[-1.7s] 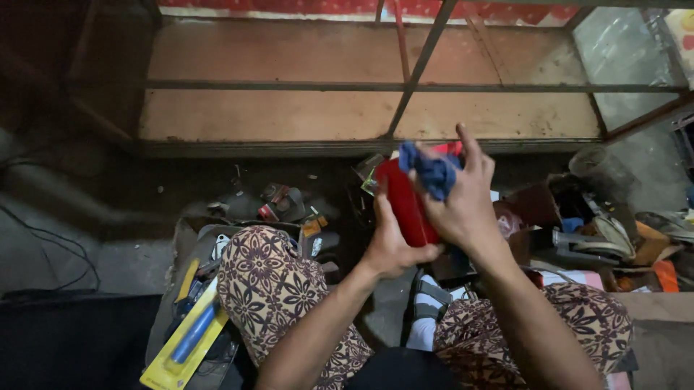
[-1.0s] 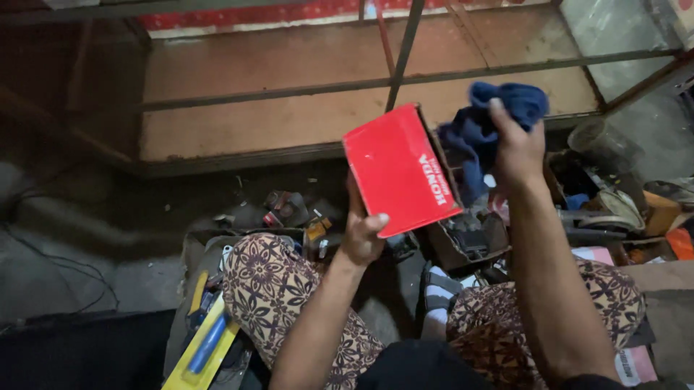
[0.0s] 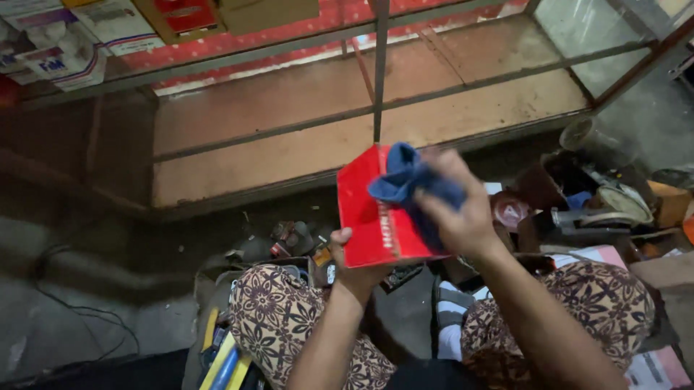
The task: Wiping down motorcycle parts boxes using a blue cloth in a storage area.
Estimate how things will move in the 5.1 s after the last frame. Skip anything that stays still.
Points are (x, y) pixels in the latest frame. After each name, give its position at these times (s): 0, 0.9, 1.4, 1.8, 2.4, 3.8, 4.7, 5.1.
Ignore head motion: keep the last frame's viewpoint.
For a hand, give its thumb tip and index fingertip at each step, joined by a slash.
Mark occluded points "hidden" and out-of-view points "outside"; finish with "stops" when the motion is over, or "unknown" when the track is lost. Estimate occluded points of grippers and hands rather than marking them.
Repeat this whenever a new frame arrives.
red Honda parts box: (385, 208) (385, 211) (380, 199) (381, 216) (388, 215) (418, 223) (391, 230) (401, 227)
blue cloth: (416, 186) (381, 191) (420, 210) (401, 205) (450, 223) (471, 203) (460, 197) (535, 186)
left hand: (347, 229)/(382, 192) (351, 227)/(382, 197) (341, 230)/(374, 190) (341, 234)/(372, 196) (335, 233)/(363, 193) (388, 235)/(366, 185) (347, 230)/(361, 186) (345, 229)/(369, 196)
right hand: (430, 191)/(434, 157) (375, 207)/(384, 193) (412, 215)/(419, 157) (394, 208)/(395, 174) (439, 226)/(445, 201) (460, 207)/(453, 179) (448, 205)/(452, 174) (519, 180)/(521, 167)

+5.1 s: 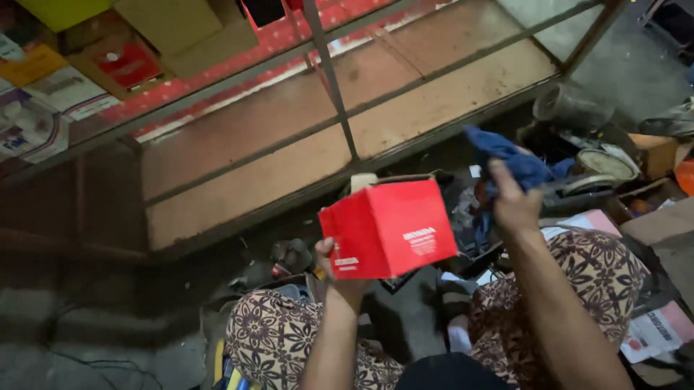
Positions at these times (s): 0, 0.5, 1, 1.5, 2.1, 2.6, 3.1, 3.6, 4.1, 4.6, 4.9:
red Honda parts box: (387, 230) (384, 224) (385, 200) (380, 195) (377, 201) (364, 202) (370, 203) (374, 204) (382, 205) (382, 203) (367, 196)
blue cloth: (507, 168) (409, 171) (487, 147) (384, 248) (388, 227) (404, 228) (413, 215) (416, 210) (423, 182) (413, 190) (393, 233)
left hand: (332, 242)/(352, 205) (329, 242)/(357, 203) (334, 232)/(366, 200) (344, 236)/(375, 207) (342, 243)/(382, 224) (333, 237)/(355, 201) (335, 239)/(362, 203) (342, 238)/(367, 205) (353, 237)/(373, 205) (351, 236)/(375, 204) (336, 232)/(366, 203)
right hand: (490, 165)/(491, 151) (400, 185)/(397, 164) (495, 169)/(507, 131) (381, 264)/(381, 237) (369, 256)/(371, 238) (396, 227)/(398, 218) (405, 208)/(405, 197) (404, 206)/(409, 198) (408, 175)/(413, 166) (401, 188)/(406, 179) (384, 231)/(385, 221)

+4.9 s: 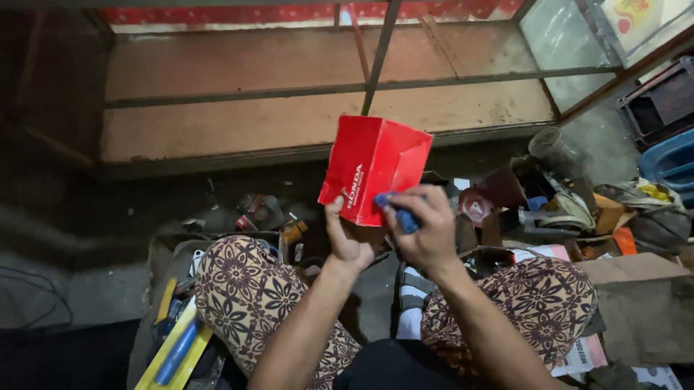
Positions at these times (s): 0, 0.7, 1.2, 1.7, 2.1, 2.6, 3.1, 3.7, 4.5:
red Honda parts box: (375, 170) (368, 165) (374, 168) (370, 168) (376, 165) (369, 168) (368, 184) (367, 187) (361, 182)
blue cloth: (399, 212) (384, 217) (391, 226) (389, 232) (393, 205) (394, 220) (438, 156) (417, 150) (426, 154)
left hand: (336, 198)/(370, 177) (335, 199)/(370, 181) (333, 198)/(365, 179) (336, 204)/(365, 185) (362, 215)/(326, 183) (334, 202)/(358, 183) (342, 214)/(371, 184) (340, 219)/(365, 184) (324, 215)/(344, 176)
right hand: (390, 208)/(395, 197) (378, 211)/(382, 201) (382, 221)/(387, 212) (378, 230)/(382, 220) (389, 215)/(388, 195) (383, 228)/(390, 212) (418, 165)/(441, 138) (401, 150)/(425, 129) (421, 150)/(431, 136)

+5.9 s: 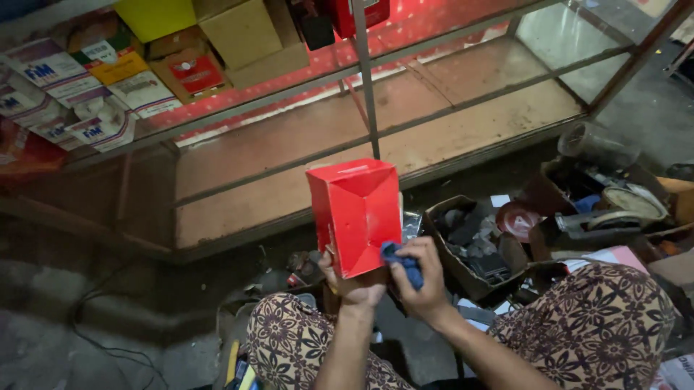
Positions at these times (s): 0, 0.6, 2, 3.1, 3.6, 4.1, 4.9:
red Honda parts box: (355, 217) (349, 197) (388, 210) (405, 239) (388, 222) (383, 231) (428, 269)
blue cloth: (403, 263) (390, 270) (438, 169) (444, 196) (446, 211) (404, 250) (430, 201)
left hand: (325, 247)/(345, 215) (328, 245)/(341, 226) (366, 256)/(359, 218) (347, 256)/(335, 208) (362, 249)/(378, 216) (333, 240)/(365, 213) (385, 248)/(415, 232)
right hand: (397, 259)/(403, 249) (379, 263)/(388, 255) (424, 167)/(424, 155) (447, 236)/(431, 195) (424, 252)/(437, 200) (413, 276)/(411, 223) (425, 197)/(425, 179)

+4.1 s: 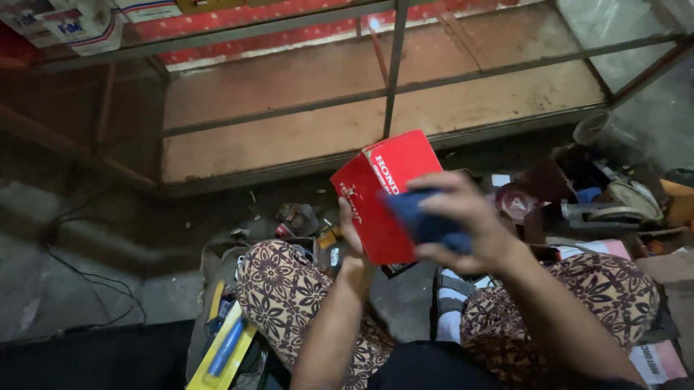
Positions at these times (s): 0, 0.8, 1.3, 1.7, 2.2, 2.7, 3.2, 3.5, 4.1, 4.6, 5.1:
red Honda parts box: (390, 196) (432, 240) (444, 266) (422, 224) (390, 200) (382, 191) (379, 188) (374, 179) (350, 171) (350, 176) (348, 169)
blue cloth: (427, 220) (452, 169) (453, 187) (485, 171) (450, 197) (402, 203) (422, 182) (391, 215) (432, 228) (391, 200) (407, 175)
left hand: (337, 200)/(373, 174) (391, 214)/(423, 201) (400, 224)/(432, 223) (371, 200)/(401, 183) (349, 193)/(381, 173) (359, 194)/(359, 177) (359, 203)/(347, 179) (340, 194)/(332, 180) (317, 194)/(333, 169) (312, 200)/(329, 172) (312, 201)/(329, 170)
right hand: (432, 248)/(441, 191) (448, 164)/(450, 145) (443, 199)/(431, 200) (490, 151)/(477, 144) (437, 205)/(438, 196) (405, 214)/(396, 190) (387, 202)/(374, 176) (411, 230)/(391, 210) (426, 233)/(416, 218) (381, 206)/(384, 188) (413, 192)/(420, 167)

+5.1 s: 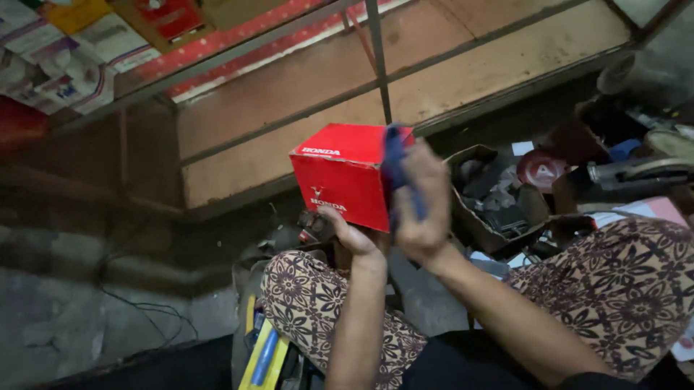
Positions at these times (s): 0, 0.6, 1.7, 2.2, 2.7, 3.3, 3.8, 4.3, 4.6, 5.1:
red Honda parts box: (349, 174) (396, 180) (402, 227) (389, 221) (424, 262) (436, 216) (412, 194) (433, 214) (426, 210) (435, 189)
blue cloth: (399, 177) (436, 148) (431, 159) (425, 185) (448, 213) (500, 189) (485, 197) (493, 197) stops
left hand: (317, 211)/(333, 177) (332, 203)/(361, 169) (363, 219)/(368, 184) (363, 214)/(374, 181) (408, 252)/(413, 203) (361, 203)/(382, 175) (379, 206)/(396, 187) (390, 217)/(401, 186) (381, 213)/(398, 191) (385, 214)/(390, 180)
right hand: (408, 192)/(410, 167) (454, 178)/(438, 132) (426, 174)/(428, 158) (415, 220)/(405, 193) (442, 248)/(419, 194) (476, 199)/(459, 175) (466, 220)/(457, 190) (497, 168)/(483, 157) (470, 207)/(480, 168) (476, 201)/(481, 181)

